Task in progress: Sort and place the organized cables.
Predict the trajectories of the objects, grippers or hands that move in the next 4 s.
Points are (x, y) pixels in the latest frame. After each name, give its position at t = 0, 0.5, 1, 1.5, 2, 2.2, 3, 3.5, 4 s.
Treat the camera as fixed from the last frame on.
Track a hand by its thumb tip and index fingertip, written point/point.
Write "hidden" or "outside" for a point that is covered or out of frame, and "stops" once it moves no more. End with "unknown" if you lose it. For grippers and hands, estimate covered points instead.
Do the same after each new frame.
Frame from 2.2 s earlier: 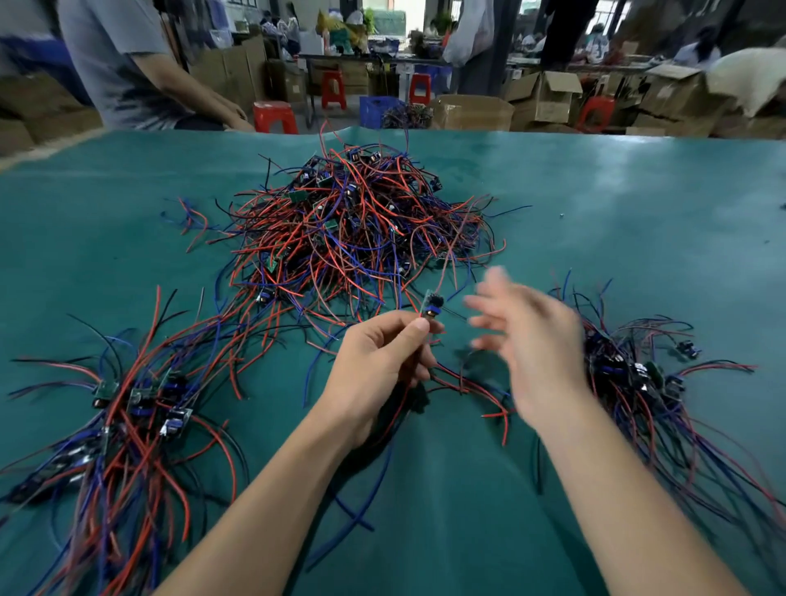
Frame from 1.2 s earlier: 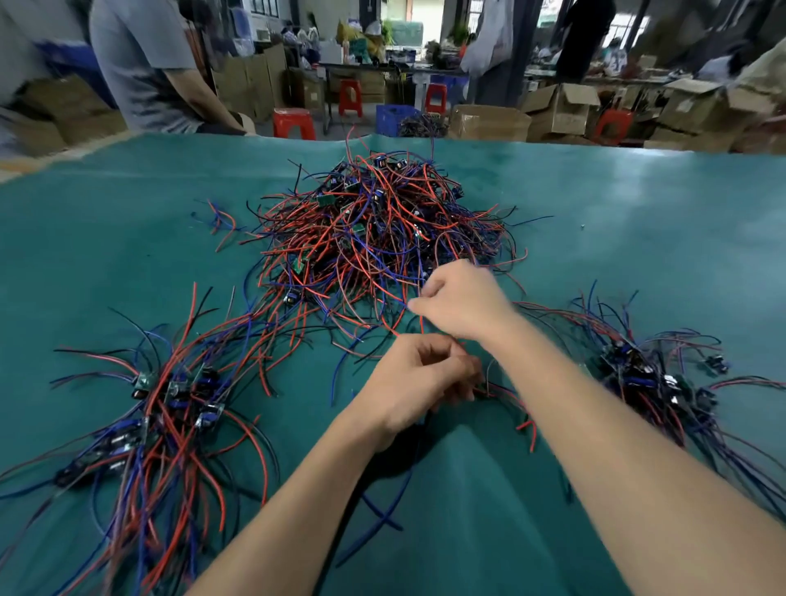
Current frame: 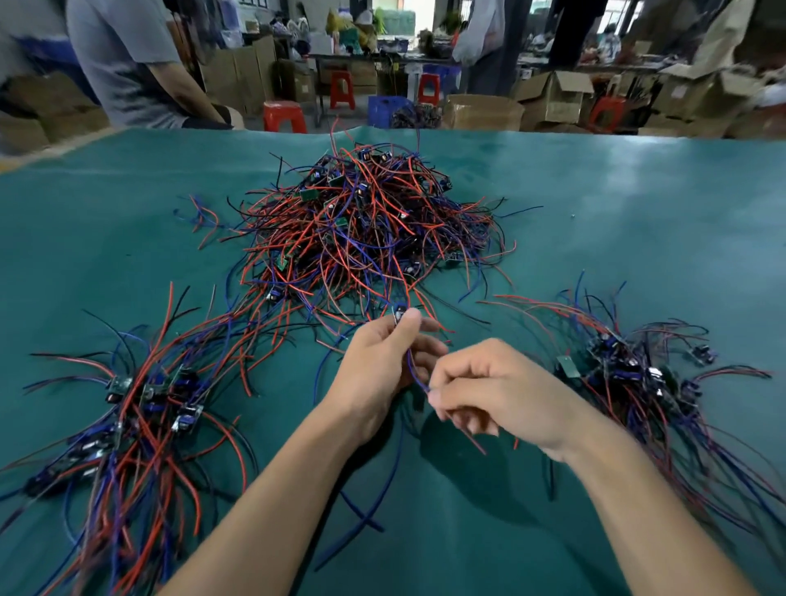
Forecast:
small circuit board with red and blue wires: (400, 315) (448, 331) (467, 336) (458, 306) (487, 155) (160, 294) hidden hidden hidden
small circuit board with red and blue wires: hidden hidden hidden hidden hidden hidden (411, 264) (499, 242) (451, 331)
left hand: (415, 310)/(440, 329) (463, 343)/(471, 378) (474, 343)/(478, 386) (453, 335)/(466, 355) (459, 364)/(469, 382) (456, 359)/(464, 370) (455, 362)/(463, 370) (448, 354)/(460, 352) (435, 317)/(452, 322)
right hand: (430, 407)/(443, 424) (456, 316)/(447, 328) (563, 282)/(563, 287) (452, 309)/(447, 326) (475, 151)/(470, 175) (105, 246)/(174, 306) (411, 276)/(400, 264) (481, 258)/(489, 237) (446, 350)/(443, 321)

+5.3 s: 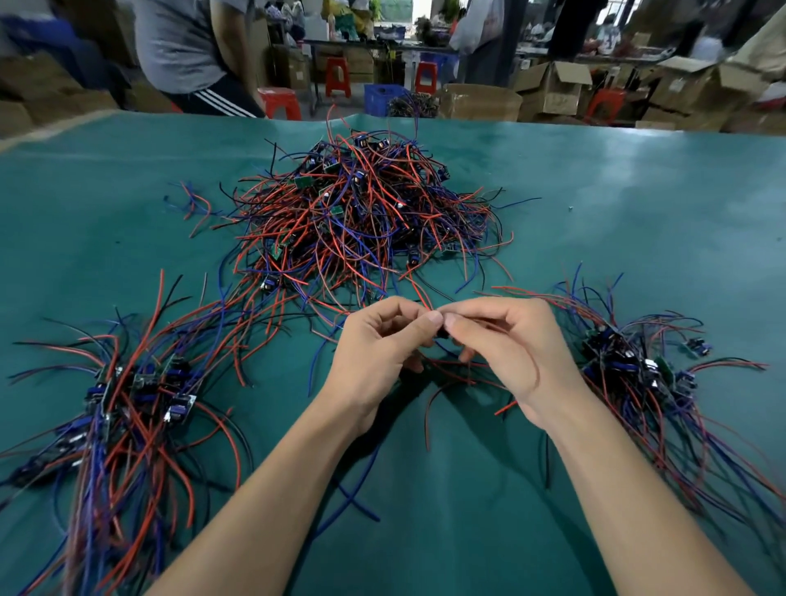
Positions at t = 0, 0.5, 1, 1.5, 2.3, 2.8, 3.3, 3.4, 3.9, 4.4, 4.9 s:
small circuit board with red and blue wires: (442, 327) (440, 323) (454, 345) (452, 354) (453, 335) (447, 340) (459, 348) (498, 345) hidden hidden hidden
small circuit board with red and blue wires: hidden hidden hidden hidden hidden hidden hidden hidden hidden (415, 253) (461, 276)
left hand: (440, 318)/(437, 326) (450, 335)/(441, 316) (460, 353)/(444, 321) (453, 367)/(440, 318) (450, 338)/(441, 330) (454, 348)/(451, 348) (467, 358)/(460, 352) (468, 364)/(462, 345) (452, 339)/(446, 347) (392, 303)/(404, 308) (432, 291)/(444, 302)
right hand: (448, 321)/(438, 313) (446, 319)/(443, 323) (454, 339)/(444, 344) (454, 353)/(439, 353) (457, 308)/(466, 317) (460, 305)/(461, 317) (574, 262)/(575, 254) (620, 236)/(624, 224) (592, 280)/(596, 264) (407, 262)/(422, 256) (450, 283)/(460, 274)

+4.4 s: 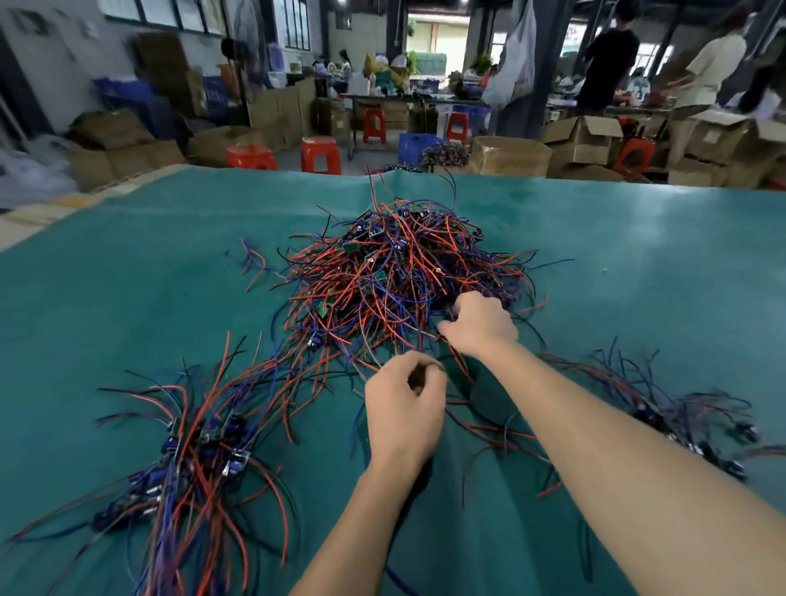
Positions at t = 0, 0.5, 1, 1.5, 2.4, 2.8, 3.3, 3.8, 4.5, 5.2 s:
small circuit board with red and blue wires: (450, 312) (496, 343) (475, 370) (475, 380) (500, 385) (490, 354) (464, 236) (231, 413) stops
small circuit board with red and blue wires: hidden hidden hidden hidden hidden hidden hidden hidden (513, 292) (490, 352)
small circuit board with red and blue wires: hidden hidden hidden hidden hidden hidden hidden hidden (494, 325) (471, 343)
left hand: (430, 371)/(442, 377) (469, 362)/(480, 373) (473, 374)/(500, 369) (467, 368)/(469, 383) (478, 390)/(488, 392) (472, 375)/(478, 390) (494, 393)/(480, 403) (487, 402)/(488, 405) (488, 397)/(493, 395) (464, 369)/(474, 370)
right hand: (443, 323)/(456, 317) (486, 353)/(496, 345) (479, 352)/(487, 361) (475, 362)/(471, 363) (641, 316)/(648, 319) (466, 358)/(466, 356) (426, 232)/(426, 262) (443, 282)/(432, 284) (506, 286)/(513, 289) (477, 389)/(469, 381)

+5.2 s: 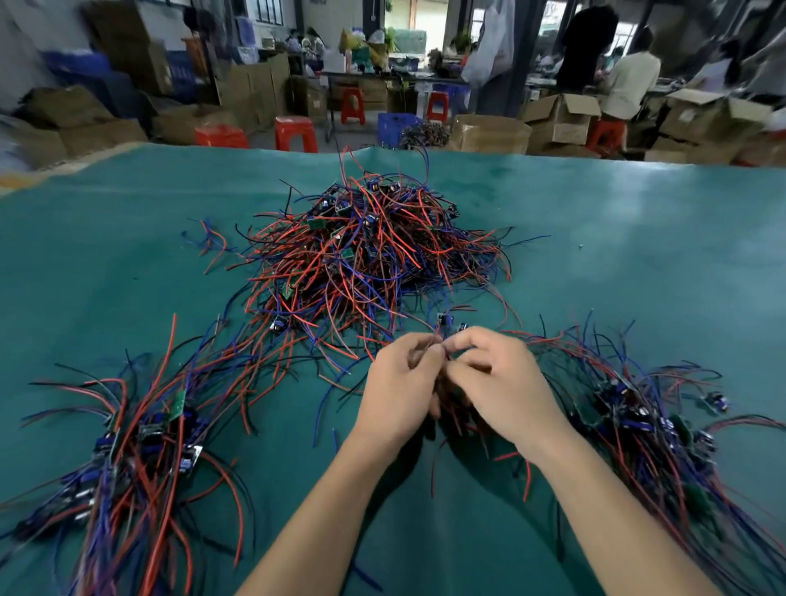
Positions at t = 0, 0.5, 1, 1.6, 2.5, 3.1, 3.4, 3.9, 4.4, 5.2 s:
small circuit board with red and blue wires: (462, 329) (463, 330) (499, 316) (525, 295) (468, 345) (488, 360) (463, 327) (466, 197) hidden hidden
small circuit board with red and blue wires: (443, 322) (445, 324) (469, 318) (472, 329) (472, 329) (472, 329) (472, 329) (472, 329) (497, 322) (552, 307)
left hand: (435, 348)/(446, 349) (427, 357)/(440, 347) (440, 359)/(449, 350) (446, 327)/(458, 333) (462, 355)/(468, 376) (471, 357)/(489, 378) (456, 349)/(468, 374) (485, 396)/(499, 395) (420, 353)/(426, 349) (431, 356)/(445, 357)
right hand: (449, 369)/(440, 361) (470, 344)/(456, 315) (500, 327)/(499, 304) (530, 291)/(518, 285) (465, 328)/(460, 337) (652, 286)/(631, 290) (454, 333)/(450, 334) (470, 205)/(451, 214) (368, 309)/(357, 308) (551, 313)/(554, 307)

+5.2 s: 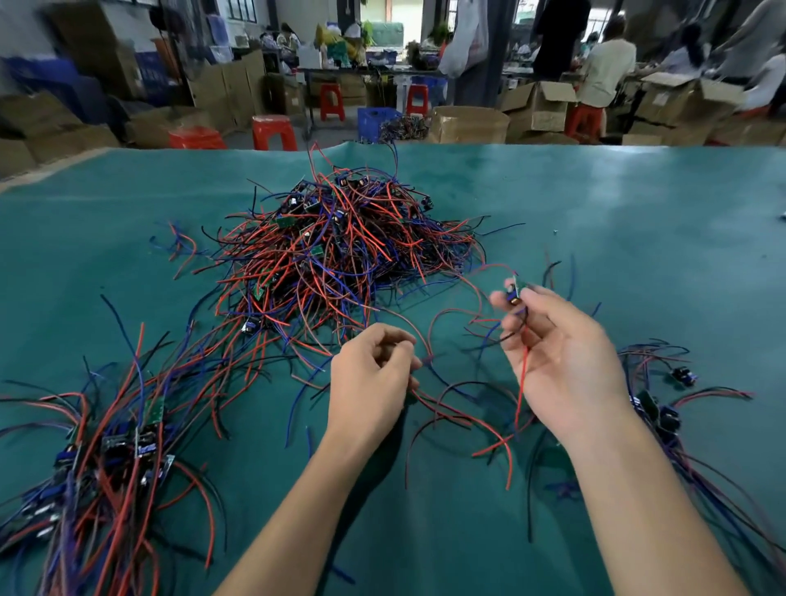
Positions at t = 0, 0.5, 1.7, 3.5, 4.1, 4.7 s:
small circuit board with red and blue wires: (513, 292) (440, 327) (462, 357) (152, 438) stops
small circuit board with red and blue wires: hidden hidden hidden hidden (471, 303) (426, 337)
left hand: (403, 349)/(416, 349) (438, 340)/(441, 320) (452, 369)/(453, 384) (421, 379)/(439, 372) (425, 339)/(442, 345) (424, 342)/(427, 334)
right hand: (515, 298)/(515, 292) (442, 327)/(439, 321) (471, 324)/(476, 331) (416, 315)/(423, 311) (476, 312)/(466, 300) (427, 342)/(438, 334)

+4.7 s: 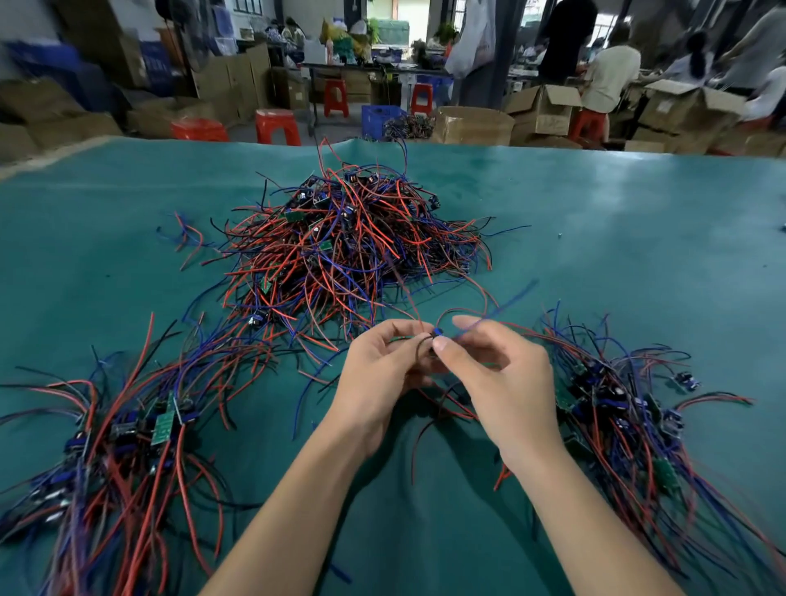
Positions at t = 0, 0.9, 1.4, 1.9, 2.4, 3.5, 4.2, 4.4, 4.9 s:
small circuit board with red and blue wires: (436, 334) (449, 342) (450, 333) (650, 330) hidden (625, 422) (625, 422) (625, 422) hidden
small circuit board with red and blue wires: hidden hidden hidden hidden (388, 269) (419, 322) (469, 347) (469, 355) (475, 357)
left hand: (432, 339)/(435, 332) (442, 348)/(444, 339) (442, 336)/(453, 328) (438, 356)/(449, 362) (432, 361)/(449, 361) (425, 344)/(415, 333) (460, 347)/(460, 364) (461, 362)/(468, 376) (461, 361)/(467, 380)
right hand: (436, 340)/(446, 332) (606, 300)/(608, 306) (450, 337)/(444, 330) (668, 287)/(674, 316) (375, 245)/(396, 251) (423, 412)/(428, 426) (461, 341)/(458, 336) (462, 334)/(461, 338) (573, 296)/(569, 307)

